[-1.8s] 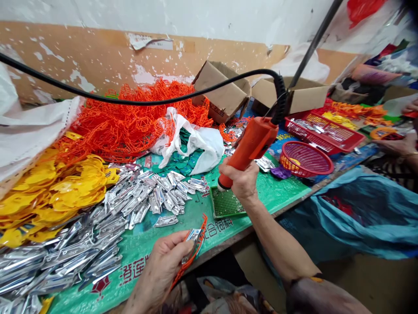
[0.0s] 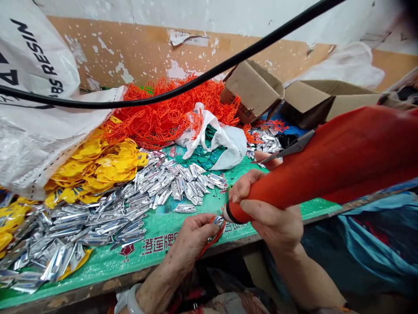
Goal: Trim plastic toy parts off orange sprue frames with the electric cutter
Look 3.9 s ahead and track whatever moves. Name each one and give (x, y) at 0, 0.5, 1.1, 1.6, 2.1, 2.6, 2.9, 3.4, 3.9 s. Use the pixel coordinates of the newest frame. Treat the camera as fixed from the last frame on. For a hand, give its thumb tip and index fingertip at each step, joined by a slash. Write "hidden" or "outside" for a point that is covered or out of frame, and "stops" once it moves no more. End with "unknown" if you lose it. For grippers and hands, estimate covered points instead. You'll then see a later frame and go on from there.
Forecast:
orange electric screwdriver: (327, 164) (327, 169) (325, 177) (302, 178) (304, 152) (289, 152) (286, 152) stops
orange plastic toy frame with silver trim: (213, 235) (214, 236) (212, 237) (212, 237) (210, 230) (209, 231) (210, 227) (213, 223) (217, 221)
left hand: (226, 228)/(228, 230) (227, 228)/(228, 231) (226, 228)/(227, 229) (222, 230)/(226, 224) (212, 231)/(210, 224) (210, 225)/(201, 230) (211, 221)/(209, 225) (216, 216)/(206, 226) (221, 213)/(213, 222)
right hand: (239, 200)/(245, 190) (238, 204)/(245, 200) (233, 204)/(243, 196) (227, 207)/(236, 185) (255, 168)/(262, 167) (251, 165)/(257, 165) stops

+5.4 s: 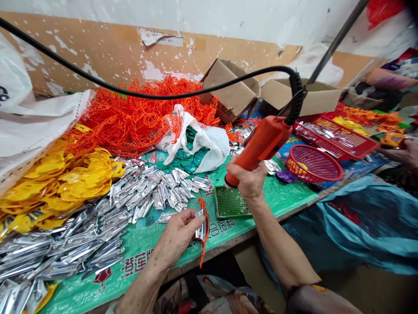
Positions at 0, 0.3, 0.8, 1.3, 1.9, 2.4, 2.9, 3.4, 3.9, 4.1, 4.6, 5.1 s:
orange electric screwdriver: (259, 148) (260, 149) (288, 144) (274, 150) (280, 151) (275, 171) (270, 170) (269, 178) (276, 185) (277, 190) (318, 158) (287, 136)
left hand: (208, 215)/(203, 225) (207, 214)/(203, 215) (211, 218)/(212, 204) (212, 220)/(214, 224) (212, 219)/(214, 222) (209, 214)/(209, 208) (209, 214)/(210, 213) (209, 217)/(211, 214) (206, 217)/(210, 212) (206, 216)/(208, 210) (199, 217)/(201, 227) (187, 238)/(197, 239)
right hand: (228, 165)/(234, 164) (229, 164)/(235, 164) (237, 175)/(245, 172) (227, 189)/(237, 165) (227, 190)/(239, 178) (230, 204)/(247, 184) (217, 212)/(229, 175) (211, 215)/(219, 203) (207, 221)/(213, 212) (204, 225)/(210, 214) (238, 194)/(250, 183) (265, 154)/(266, 145)

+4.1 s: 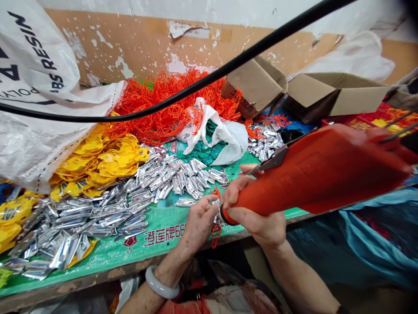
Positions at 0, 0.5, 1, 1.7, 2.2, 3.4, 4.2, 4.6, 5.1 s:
orange electric screwdriver: (312, 176) (367, 144) (321, 130) (293, 78) stops
orange plastic toy frame with silver trim: (216, 221) (218, 217) (219, 207) (215, 215) (221, 218) (210, 208) (216, 209) (222, 216) (221, 215)
silver plastic toy part: hidden hidden hidden hidden (251, 178) (213, 219) (221, 227) (225, 237) (225, 237)
left hand: (222, 204)/(224, 200) (217, 203)/(217, 213) (204, 221)/(212, 223) (201, 223)/(209, 227) (204, 224)/(215, 229) (207, 220)/(207, 212) (210, 232)/(220, 226) (212, 238)/(224, 233) (212, 240)/(226, 234)
right hand: (226, 208)/(232, 198) (265, 181)/(278, 172) (292, 148)/(294, 140) (258, 149)/(261, 146) (249, 177)/(253, 180) (220, 216)/(220, 215) (224, 231)/(224, 226) (228, 243)/(232, 237) (225, 241)/(230, 232)

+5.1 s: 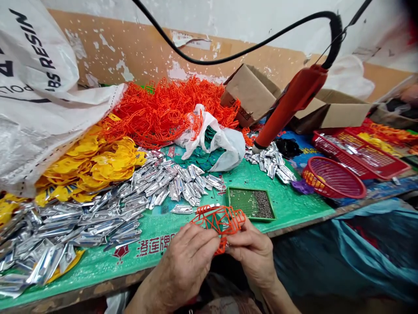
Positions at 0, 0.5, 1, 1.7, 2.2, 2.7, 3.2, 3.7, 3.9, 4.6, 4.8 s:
orange electric screwdriver: (291, 105) (291, 105) (291, 105) (291, 105) (291, 105) (291, 105) (291, 105) (297, 93) (303, 103) (283, 157) (280, 157)
orange plastic toy frame with silver trim: (219, 223) (212, 220) (206, 224) (206, 225) (209, 229) (210, 245) (204, 264) (201, 247) (197, 237) (205, 237) (205, 237)
silver plastic toy part: (223, 247) (217, 241) (208, 242) (209, 243) (212, 245) (214, 258) (215, 248) (206, 229) (201, 223) (207, 221) (207, 221)
left hand: (210, 250)/(224, 244) (205, 244)/(217, 238) (190, 241)/(199, 245) (193, 242)/(203, 248) (199, 245)/(209, 251) (207, 261)/(211, 271) (218, 253)/(222, 268) (209, 235)/(217, 225) (204, 228)/(208, 217) (213, 226)/(212, 216) (213, 226)/(213, 216)
right hand: (223, 251)/(228, 242) (228, 235)/(219, 234) (222, 241)/(214, 238) (221, 241)/(215, 238) (217, 243)/(215, 243) (213, 265)/(218, 262) (230, 236)/(233, 216) (270, 111)/(275, 97) (266, 124)/(264, 108) (248, 166)/(252, 167) (246, 166)/(250, 168)

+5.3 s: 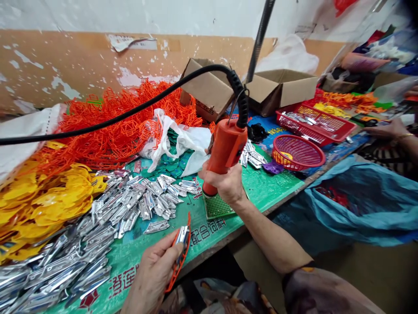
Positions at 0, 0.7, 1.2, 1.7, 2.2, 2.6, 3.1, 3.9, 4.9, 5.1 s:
orange electric screwdriver: (224, 157) (231, 151) (228, 152) (227, 152) (242, 147) hidden (206, 185) (225, 194) (235, 177) (233, 176)
orange plastic toy frame with silver trim: (180, 253) (182, 252) (182, 252) (183, 251) (187, 248) (187, 246) (187, 245) (186, 247) (176, 234) (175, 236)
silver plastic toy part: (182, 235) (184, 236) (184, 236) (186, 235) (189, 233) (189, 235) (190, 235) (188, 237) (189, 244) (188, 245)
left hand: (186, 240)/(189, 228) (186, 240)/(190, 226) (185, 240)/(190, 226) (188, 240)/(193, 226) (191, 239)/(197, 227) (193, 239)/(201, 235) (191, 240)/(201, 232) (190, 243)/(201, 234) (183, 260)/(190, 251) (181, 265)/(191, 254)
right hand: (199, 173)/(208, 168) (206, 166)/(214, 168) (203, 167)/(211, 168) (205, 167)/(211, 167) (215, 168)/(223, 159) (198, 206)/(206, 160) (195, 213)/(204, 172) (193, 218)/(206, 179) (220, 198)/(226, 166) (219, 197)/(225, 167)

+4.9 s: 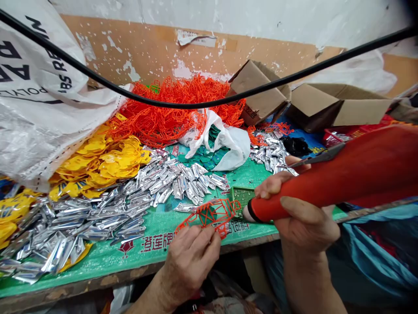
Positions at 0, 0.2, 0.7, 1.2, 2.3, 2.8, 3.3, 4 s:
orange electric screwdriver: (340, 176) (338, 175) (335, 172) (331, 161) (298, 155) (298, 153) (358, 205) (335, 216)
orange plastic toy frame with silver trim: (210, 217) (209, 219) (208, 215) (216, 233) (216, 241) (227, 241) (231, 240) (226, 237)
silver plastic toy part: (221, 230) (221, 231) (218, 231) (213, 228) (215, 229) (225, 235) (231, 241) (226, 235)
left hand: (215, 242)/(222, 237) (213, 245)/(222, 240) (208, 238)/(217, 236) (208, 226)/(212, 224) (217, 232)/(215, 235) (221, 238)/(226, 238) (226, 247)/(231, 247) (222, 241)/(225, 246)
right hand: (279, 196)/(292, 167) (278, 195)/(291, 168) (273, 194)/(288, 170) (275, 174)/(282, 173) (262, 162)/(267, 163) (265, 161)/(273, 161) (359, 223)/(350, 171) (320, 240)/(307, 181)

